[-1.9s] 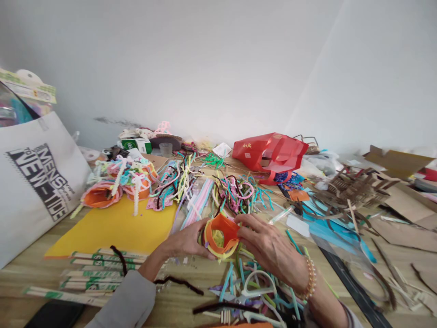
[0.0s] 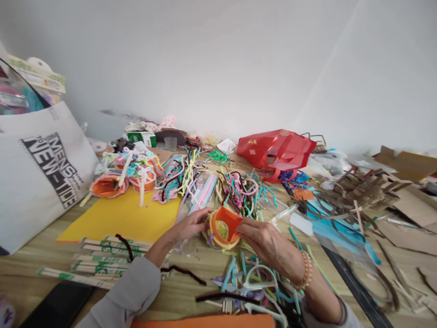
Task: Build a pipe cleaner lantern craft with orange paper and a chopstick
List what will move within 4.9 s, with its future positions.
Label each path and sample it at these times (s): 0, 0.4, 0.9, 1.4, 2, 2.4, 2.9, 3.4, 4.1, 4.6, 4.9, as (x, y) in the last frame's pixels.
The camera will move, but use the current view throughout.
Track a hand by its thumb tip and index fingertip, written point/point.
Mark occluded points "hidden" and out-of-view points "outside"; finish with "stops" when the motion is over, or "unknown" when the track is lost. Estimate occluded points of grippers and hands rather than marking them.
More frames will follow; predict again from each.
yellow and purple pipe cleaner lantern frame: (221, 232) (221, 232) (219, 230) (217, 228) (219, 228) (220, 227) (220, 227) (220, 227) (221, 222) (220, 225) (221, 230)
left hand: (215, 227)/(223, 216) (219, 228)/(224, 218) (211, 244)/(220, 212) (215, 248)/(220, 211) (214, 224)/(221, 206) (215, 220)/(223, 207) (217, 220)/(222, 208) (216, 211)/(221, 211) (217, 217)/(217, 197) (225, 244)/(218, 196) (224, 253)/(222, 200)
right hand: (243, 236)/(233, 241) (242, 236)/(234, 243) (239, 235)/(231, 242) (235, 238)/(232, 245) (236, 238)/(234, 243) (237, 237)/(234, 242) (235, 236)/(233, 241) (234, 236)/(233, 238) (236, 228)/(230, 229) (235, 230)/(231, 233) (239, 231)/(237, 239)

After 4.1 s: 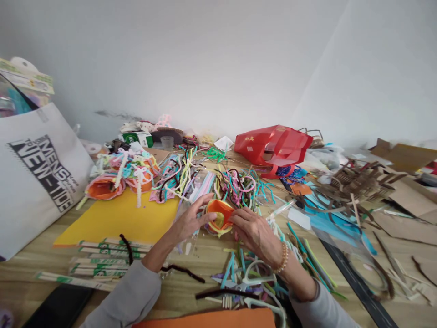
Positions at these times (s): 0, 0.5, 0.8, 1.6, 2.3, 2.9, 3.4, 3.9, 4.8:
rolled orange paper liner: (221, 215) (220, 217) (222, 222) (231, 221) (247, 207) (257, 196) (246, 206) (243, 211) (240, 214)
yellow and purple pipe cleaner lantern frame: (218, 220) (217, 223) (219, 228) (227, 230) (240, 217) (235, 220) (232, 225) stops
left hand: (215, 215)/(214, 196) (223, 242)/(216, 195) (222, 250)/(219, 198) (201, 230)/(217, 224) (207, 227)/(211, 228) (200, 222)/(206, 226) (202, 232)/(208, 228) (232, 255)/(226, 208) (229, 247)/(225, 217)
right hand: (233, 225)/(228, 227) (233, 228)/(228, 231) (236, 229)/(234, 236) (247, 218)/(249, 226) (269, 209)/(267, 215) (273, 199)/(270, 201) (262, 206)/(260, 211) (260, 209)/(260, 217) (249, 219)/(257, 224)

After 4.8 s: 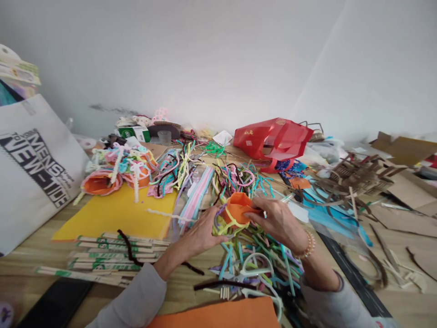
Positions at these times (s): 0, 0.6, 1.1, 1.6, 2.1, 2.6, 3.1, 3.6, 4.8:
rolled orange paper liner: (238, 209) (232, 210) (230, 212) (228, 218) (225, 217) (226, 221) (202, 197) (215, 209) (225, 218)
yellow and purple pipe cleaner lantern frame: (229, 220) (225, 218) (224, 218) (222, 220) (221, 218) (222, 222) (204, 201) (216, 215) (223, 225)
left hand: (226, 241)/(223, 211) (223, 238)/(219, 208) (223, 239)/(219, 204) (223, 238)/(221, 206) (222, 241)/(219, 204) (223, 238)/(222, 204) (210, 214)/(204, 197) (218, 232)/(218, 214) (219, 222)/(220, 230)
right hand: (246, 213)/(255, 218) (243, 213)/(246, 224) (238, 216)/(248, 228) (234, 228)/(234, 231) (234, 228)/(234, 233) (239, 224)/(235, 224) (243, 213)/(240, 219) (233, 221)/(230, 212) (229, 227)/(228, 223)

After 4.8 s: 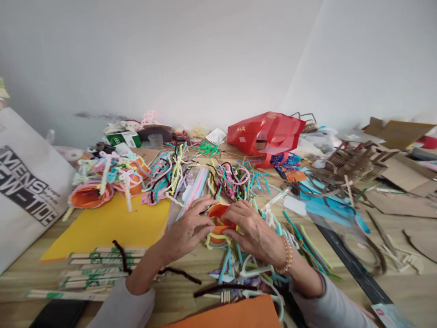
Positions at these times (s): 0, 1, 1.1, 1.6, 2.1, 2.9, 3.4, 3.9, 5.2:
left hand: (213, 227)/(215, 234) (216, 229)/(224, 229) (217, 230)/(222, 230) (215, 230)/(218, 236) (215, 232)/(217, 239) (215, 232)/(223, 236) (220, 216)/(232, 206) (225, 213)/(228, 217) (214, 225)/(222, 224)
right hand: (224, 231)/(223, 227) (228, 226)/(229, 224) (228, 226)/(229, 225) (230, 224)/(231, 227) (231, 225)/(233, 230) (220, 236)/(222, 237) (223, 245)/(217, 245) (222, 245)/(218, 246) (229, 226)/(229, 227)

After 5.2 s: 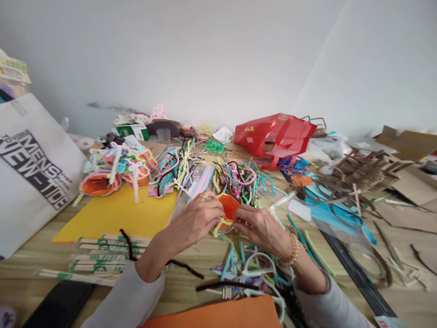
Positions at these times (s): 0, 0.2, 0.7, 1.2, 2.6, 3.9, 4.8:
left hand: (221, 222)/(229, 221) (221, 220)/(226, 222) (221, 219)/(227, 221) (221, 223)/(226, 225) (222, 219)/(223, 222) (218, 214)/(219, 221) (217, 221)/(216, 231)
right hand: (235, 224)/(235, 226) (233, 223)/(230, 222) (229, 218)/(233, 224) (231, 218)/(233, 224) (227, 217)/(226, 221) (233, 214)/(230, 218) (225, 229)/(221, 228)

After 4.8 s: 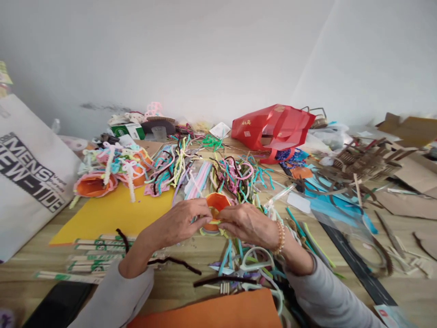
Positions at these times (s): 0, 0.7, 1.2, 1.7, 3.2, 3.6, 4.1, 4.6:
right hand: (220, 225)/(216, 224) (220, 222)/(222, 229) (219, 222)/(223, 227) (218, 220)/(219, 224) (222, 216)/(225, 220) (221, 219)/(219, 221) (218, 220)/(218, 221) (214, 225)/(216, 222)

